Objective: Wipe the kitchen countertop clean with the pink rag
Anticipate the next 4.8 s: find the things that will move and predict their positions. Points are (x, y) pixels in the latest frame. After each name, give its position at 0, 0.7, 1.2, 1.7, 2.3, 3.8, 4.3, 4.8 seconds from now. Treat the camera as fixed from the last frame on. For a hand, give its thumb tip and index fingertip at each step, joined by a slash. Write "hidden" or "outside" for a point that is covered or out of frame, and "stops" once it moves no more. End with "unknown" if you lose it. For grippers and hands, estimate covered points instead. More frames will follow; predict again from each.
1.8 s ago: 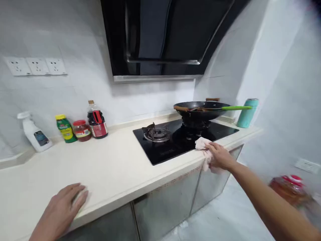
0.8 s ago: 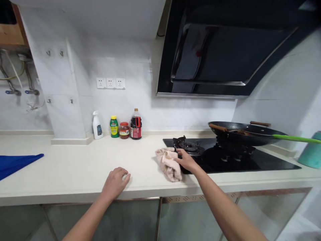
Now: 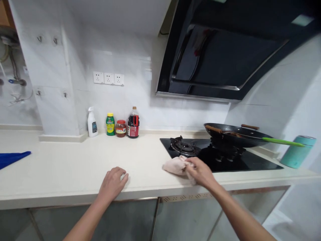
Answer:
pink rag: (179, 167) (150, 166) (162, 166) (137, 152) (119, 141) (90, 153) (83, 190) (148, 157)
left hand: (126, 174)/(126, 176) (125, 175)/(126, 177) (99, 180)/(100, 175) (94, 184)/(98, 174) (93, 183)/(96, 177) (77, 175)/(77, 165) (71, 174)/(75, 170) (73, 181)/(74, 177)
right hand: (188, 166)/(184, 162) (162, 161)/(163, 162) (166, 174)/(163, 166) unknown

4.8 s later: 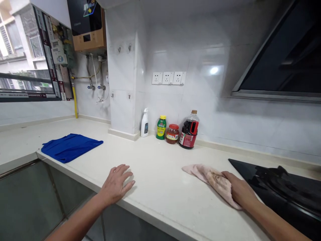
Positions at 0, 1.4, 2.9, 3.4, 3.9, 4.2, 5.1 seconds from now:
pink rag: (213, 181) (209, 171) outside (242, 213) (146, 185) (140, 204) (136, 213)
left hand: (132, 181)/(132, 176) (131, 173)/(130, 169) (141, 181)/(139, 182) (141, 181)/(140, 179) (136, 173)/(135, 169) (134, 172)/(135, 172) (133, 171)/(135, 171)
right hand: (224, 183)/(217, 175) (206, 169)/(207, 169) outside (254, 214)/(240, 199) (139, 186)/(146, 173) (138, 224)/(142, 200) (131, 206)/(132, 194)

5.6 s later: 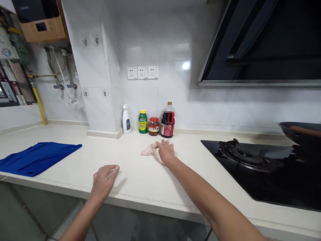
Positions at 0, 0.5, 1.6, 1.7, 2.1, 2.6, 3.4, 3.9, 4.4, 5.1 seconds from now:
pink rag: (154, 151) (200, 157) (205, 157) (210, 163) (245, 203) (303, 194) (149, 191) (251, 217) (291, 222) (130, 197)
right hand: (162, 150)/(157, 146) (207, 162)/(201, 155) (211, 158)/(210, 158) (213, 163)/(213, 163) (255, 211)/(262, 208) (299, 188)/(300, 183) (141, 214)/(142, 197) (270, 231)/(267, 220) outside/(299, 218) (127, 209)/(128, 194)

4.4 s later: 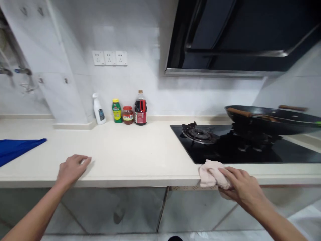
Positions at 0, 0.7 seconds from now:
pink rag: (213, 175) (92, 180)
right hand: (222, 184)/(218, 171) (88, 191)/(91, 178)

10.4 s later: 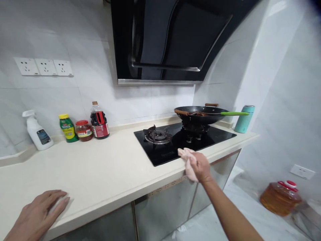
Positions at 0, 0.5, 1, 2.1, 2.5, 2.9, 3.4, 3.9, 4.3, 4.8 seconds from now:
pink rag: (190, 163) (182, 152) hidden (132, 149) (118, 143) (63, 176) (127, 149) (82, 196) (138, 182) (115, 196)
left hand: (67, 200)/(67, 198) (65, 200)/(64, 198) (65, 199)/(66, 198) (62, 205)/(64, 199) (62, 204)/(64, 198) (57, 204)/(58, 195) (54, 202)/(55, 197) (53, 199)/(58, 194) (53, 198)/(59, 196) (56, 196)/(60, 196)
right hand: (191, 157)/(187, 155) (176, 143)/(181, 141) unknown

